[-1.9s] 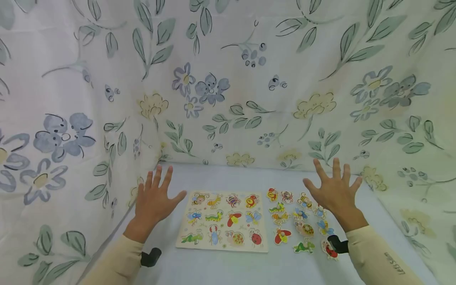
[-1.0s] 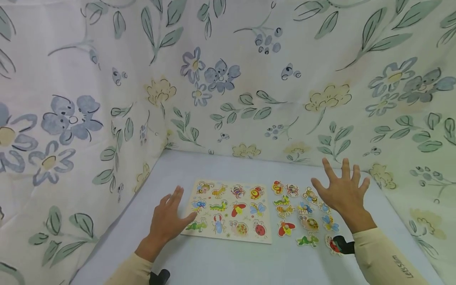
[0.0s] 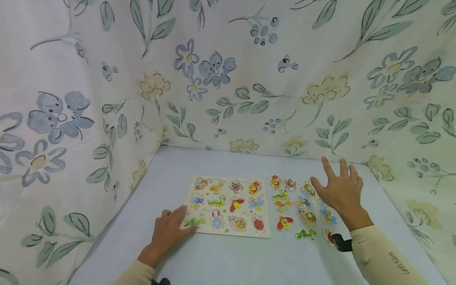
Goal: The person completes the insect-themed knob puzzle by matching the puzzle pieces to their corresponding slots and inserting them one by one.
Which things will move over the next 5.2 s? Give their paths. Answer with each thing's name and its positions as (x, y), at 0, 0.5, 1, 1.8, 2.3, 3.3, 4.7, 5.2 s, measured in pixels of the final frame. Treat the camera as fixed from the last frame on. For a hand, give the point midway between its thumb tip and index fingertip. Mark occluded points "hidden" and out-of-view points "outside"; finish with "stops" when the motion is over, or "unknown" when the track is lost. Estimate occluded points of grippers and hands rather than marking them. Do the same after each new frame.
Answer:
right hand: (320, 167) (322, 166) (326, 162) (320, 172) (315, 179) (311, 188) (312, 189) (311, 186)

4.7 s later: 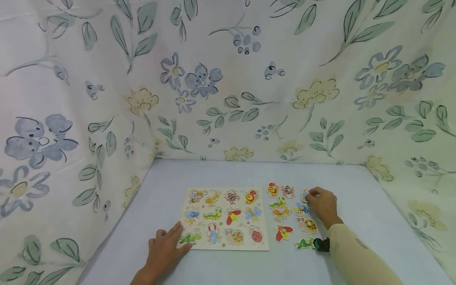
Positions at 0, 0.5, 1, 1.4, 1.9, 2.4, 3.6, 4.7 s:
striped bee puzzle piece with blue wings: (306, 196) (304, 193) (298, 187) (291, 185) (282, 184) (273, 183) (246, 182) (226, 186)
right hand: (309, 195) (308, 191) (301, 186) (295, 184) (284, 183) (275, 182) (247, 182) (227, 184)

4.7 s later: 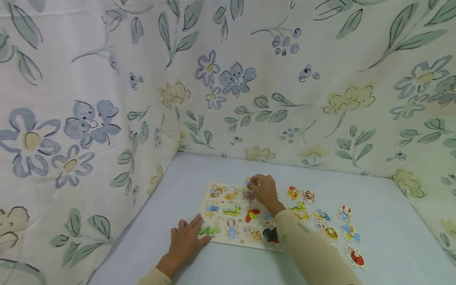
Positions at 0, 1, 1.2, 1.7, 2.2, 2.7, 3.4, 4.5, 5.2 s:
striped bee puzzle piece with blue wings: (250, 184) (227, 187) (223, 188) (217, 191) stops
right hand: (249, 183) (226, 186) (222, 189) (215, 191) (213, 193) (213, 193) (218, 185) (266, 165) (295, 166)

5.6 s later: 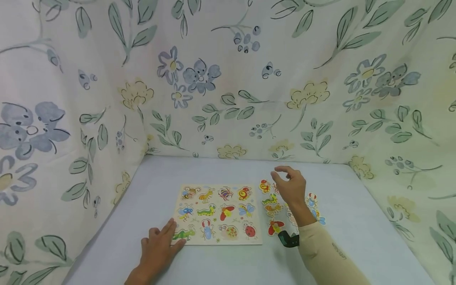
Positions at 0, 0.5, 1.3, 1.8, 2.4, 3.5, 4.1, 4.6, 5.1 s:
orange ant puzzle piece: (273, 208) (273, 208) (273, 208) (273, 208) (272, 208) (268, 205) (260, 199) (251, 194) (243, 190)
right hand: (274, 172) (275, 186) (275, 197) (274, 203) (272, 207) (268, 203) (259, 197) (251, 193) (242, 189)

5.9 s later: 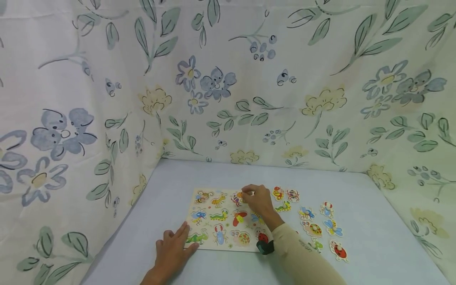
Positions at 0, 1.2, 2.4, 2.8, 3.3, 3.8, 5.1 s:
orange ant puzzle piece: (244, 195) (225, 195) (216, 200) stops
right hand: (242, 193) (224, 193) (215, 198) (214, 200) (214, 200) (217, 195) (286, 165)

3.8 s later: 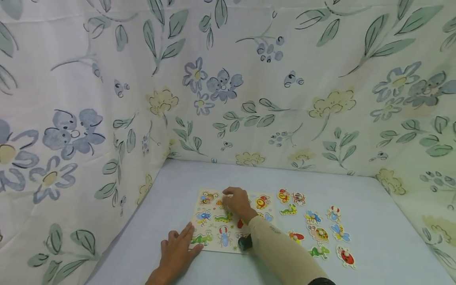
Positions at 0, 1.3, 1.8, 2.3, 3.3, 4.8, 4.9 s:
purple spider puzzle piece: (299, 198) (299, 198) (299, 198) (299, 198) (299, 197) (295, 188) (293, 187)
right hand: (222, 196) (292, 167) (303, 178) (302, 188) (300, 196) (297, 184) (294, 182)

